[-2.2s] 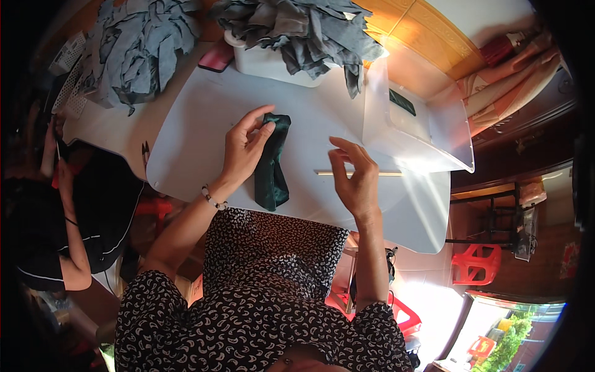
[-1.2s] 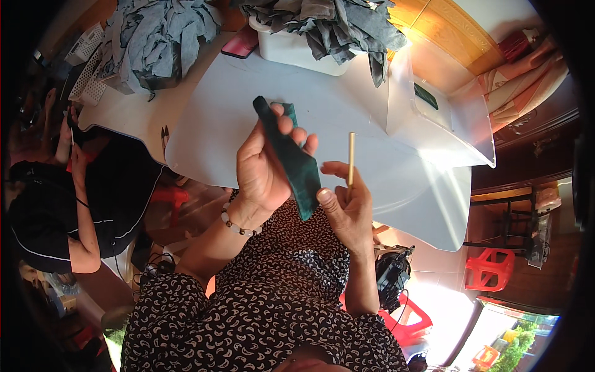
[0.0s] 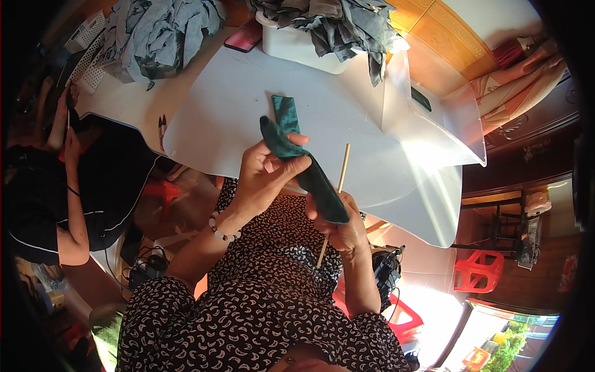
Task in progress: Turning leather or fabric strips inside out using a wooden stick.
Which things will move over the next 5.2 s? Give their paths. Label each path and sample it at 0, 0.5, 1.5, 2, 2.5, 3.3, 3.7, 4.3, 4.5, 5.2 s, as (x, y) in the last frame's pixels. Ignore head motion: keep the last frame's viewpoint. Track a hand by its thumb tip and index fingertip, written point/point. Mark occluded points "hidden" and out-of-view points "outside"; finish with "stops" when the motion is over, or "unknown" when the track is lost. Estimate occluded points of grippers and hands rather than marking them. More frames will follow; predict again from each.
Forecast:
dark green velvet strip: (308, 171) (310, 170) (298, 171) (312, 180) (311, 179) (308, 186) (297, 173) (297, 179) (300, 174) (286, 164)
thin wooden stick: (334, 205) (334, 200) (346, 196) (345, 201) (343, 199) (343, 199) (340, 206) (357, 191) (341, 198) (321, 202)
left hand: (306, 164)/(304, 143) (303, 158)/(304, 161) (297, 188)/(300, 176) (306, 189)/(304, 187) (300, 187)/(303, 184) (302, 184)/(300, 190) (297, 179)/(292, 186) (296, 187)/(288, 193) (300, 187)/(292, 192) (288, 181)/(287, 176)
right hand: (332, 183)/(313, 195) (317, 192)/(311, 204) (315, 192)/(313, 185) (311, 200)/(319, 194) (315, 190)/(318, 193) (317, 193)/(324, 195) (331, 206)/(336, 202) (339, 180)/(339, 184) (320, 188)/(322, 191) (328, 201)/(324, 211)

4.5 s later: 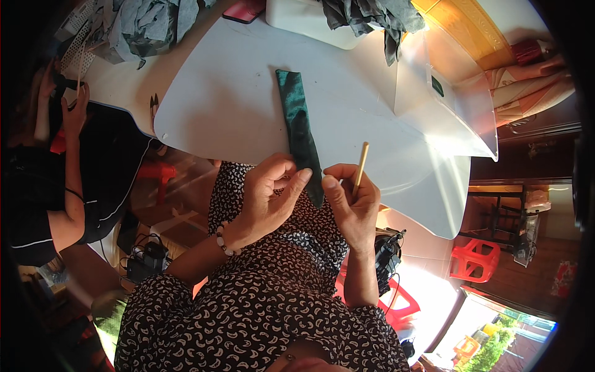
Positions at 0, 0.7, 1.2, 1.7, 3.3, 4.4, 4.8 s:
dark green velvet strip: (309, 160) (293, 148) (291, 157) (297, 174) (290, 193) (294, 197) (305, 196)
thin wooden stick: (355, 190) (333, 193) (334, 204) (316, 196) hidden hidden hidden
left hand: (308, 175)/(299, 179) (295, 167)/(294, 161) (301, 178)/(301, 168) (274, 176)/(254, 116) (273, 173)/(301, 175) (286, 186)/(298, 171) (297, 196)/(303, 183)
right hand: (331, 176)/(332, 179) (340, 192)/(334, 201) (329, 197)/(332, 207) (317, 195)/(323, 199) (303, 207)/(308, 206) (299, 208)/(306, 208) (313, 208)/(316, 205)

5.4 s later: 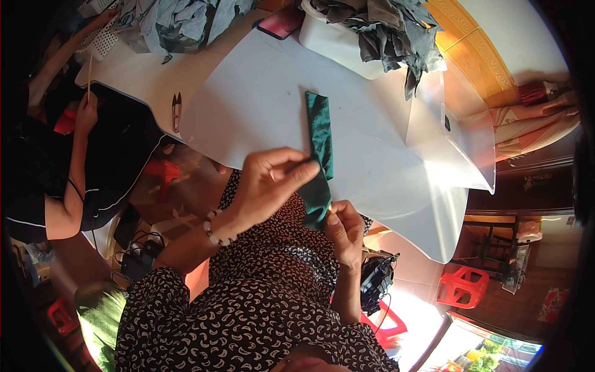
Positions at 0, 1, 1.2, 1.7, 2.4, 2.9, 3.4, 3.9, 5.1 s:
dark green velvet strip: (315, 193) (422, 144) (421, 167) (361, 131) (325, 133) (322, 137) (320, 138) (333, 141) (344, 152)
dark green velvet strip: (320, 132) (320, 132) (320, 132) (320, 132) hidden hidden hidden (326, 153) (341, 147)
thin wooden stick: (330, 208) (395, 162) (389, 162) (375, 160) stops
left hand: (314, 168)/(316, 165) (416, 118)/(408, 105) (437, 122)/(427, 118) (371, 83)/(361, 83) (328, 94)/(316, 93) (328, 101)/(312, 96) (318, 99)/(308, 88) (342, 107)/(340, 92) (300, 172)/(293, 158)
right hand: (334, 216)/(334, 215) (376, 153)/(379, 149) (381, 139)/(383, 131) (351, 157)/(341, 170) (327, 174)/(318, 195) (322, 186)/(329, 202) (341, 149)/(354, 148) (334, 119)/(337, 117) (379, 130)/(375, 123)

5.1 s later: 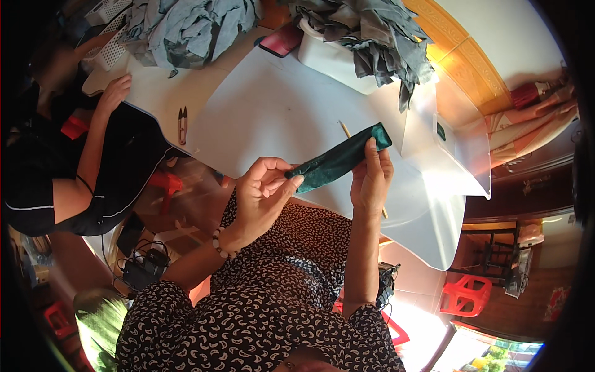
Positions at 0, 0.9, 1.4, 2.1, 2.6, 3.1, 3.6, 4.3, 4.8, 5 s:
dark green velvet strip: (338, 161) (314, 140) (305, 142) stops
dark green velvet strip: (337, 158) (303, 139) (267, 92) (300, 154) (330, 174) (333, 181) (323, 172) (321, 171) (319, 174) (320, 187)
left hand: (298, 181)/(292, 169) (286, 142)/(285, 134) (238, 66)/(256, 76) (266, 105)/(282, 112) (283, 118)/(308, 117) (311, 151)/(322, 141) (301, 145)/(309, 146) (312, 172)/(313, 161) (300, 165)/(315, 157) (302, 180)/(317, 173)
right hand: (372, 141)/(368, 134) (345, 135)/(360, 134) (337, 153)/(338, 148) (302, 184)/(307, 174) (339, 179)/(325, 200) (334, 181)/(321, 202) (344, 188)/(329, 199) (336, 191)/(325, 199) (327, 217)/(328, 210) (365, 214)/(354, 182)

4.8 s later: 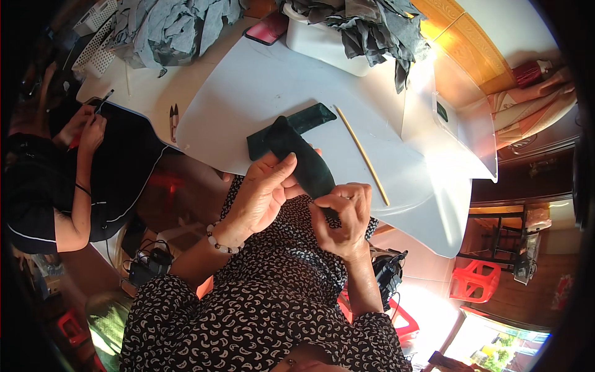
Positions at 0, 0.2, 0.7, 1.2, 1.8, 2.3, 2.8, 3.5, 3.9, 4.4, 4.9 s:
dark green velvet strip: (305, 163) (302, 176) (289, 170) (313, 169) (316, 176) (311, 179) (299, 169) (305, 166) (284, 154) (277, 173) (315, 167)
thin wooden stick: (363, 154) (363, 154) (363, 154) (363, 154) (363, 154) (363, 154) (363, 154) (340, 211) (330, 208) (311, 207) (318, 205)
left hand: (289, 155)/(306, 145) (292, 169)/(308, 162) (289, 176)/(298, 163) (295, 170)/(305, 157) (304, 189)/(305, 182) (301, 189)/(299, 183) (294, 176)/(289, 171) (299, 167)/(296, 164) (301, 182)/(297, 173) (312, 188)/(308, 163) (310, 190)/(306, 194)
right hand: (323, 207)/(323, 201) (362, 204)/(349, 169) (308, 207)/(312, 186) (313, 205)/(330, 208) (306, 212)/(317, 202) (325, 182)/(320, 191) (355, 162)/(365, 152) (351, 223)/(350, 217) (339, 217)/(339, 214) (317, 213)/(319, 210) (326, 206)/(318, 206)

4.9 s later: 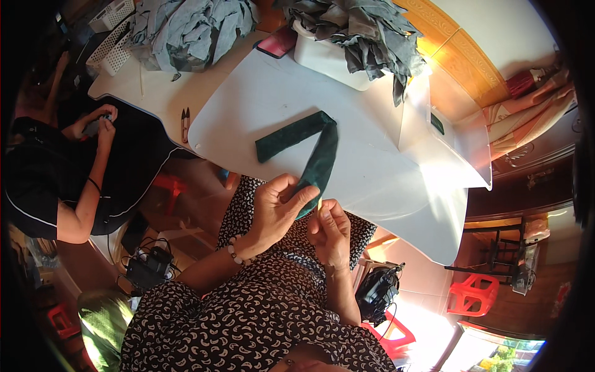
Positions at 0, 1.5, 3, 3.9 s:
dark green velvet strip: (318, 170) (298, 202) (299, 212) (300, 211)
left hand: (312, 191)/(309, 194) (280, 183)/(300, 177) (289, 190)/(309, 194) (293, 192)/(308, 194)
right hand: (327, 207)/(320, 208) (310, 221)/(303, 222) (308, 222)/(301, 227) (304, 224)/(294, 226)

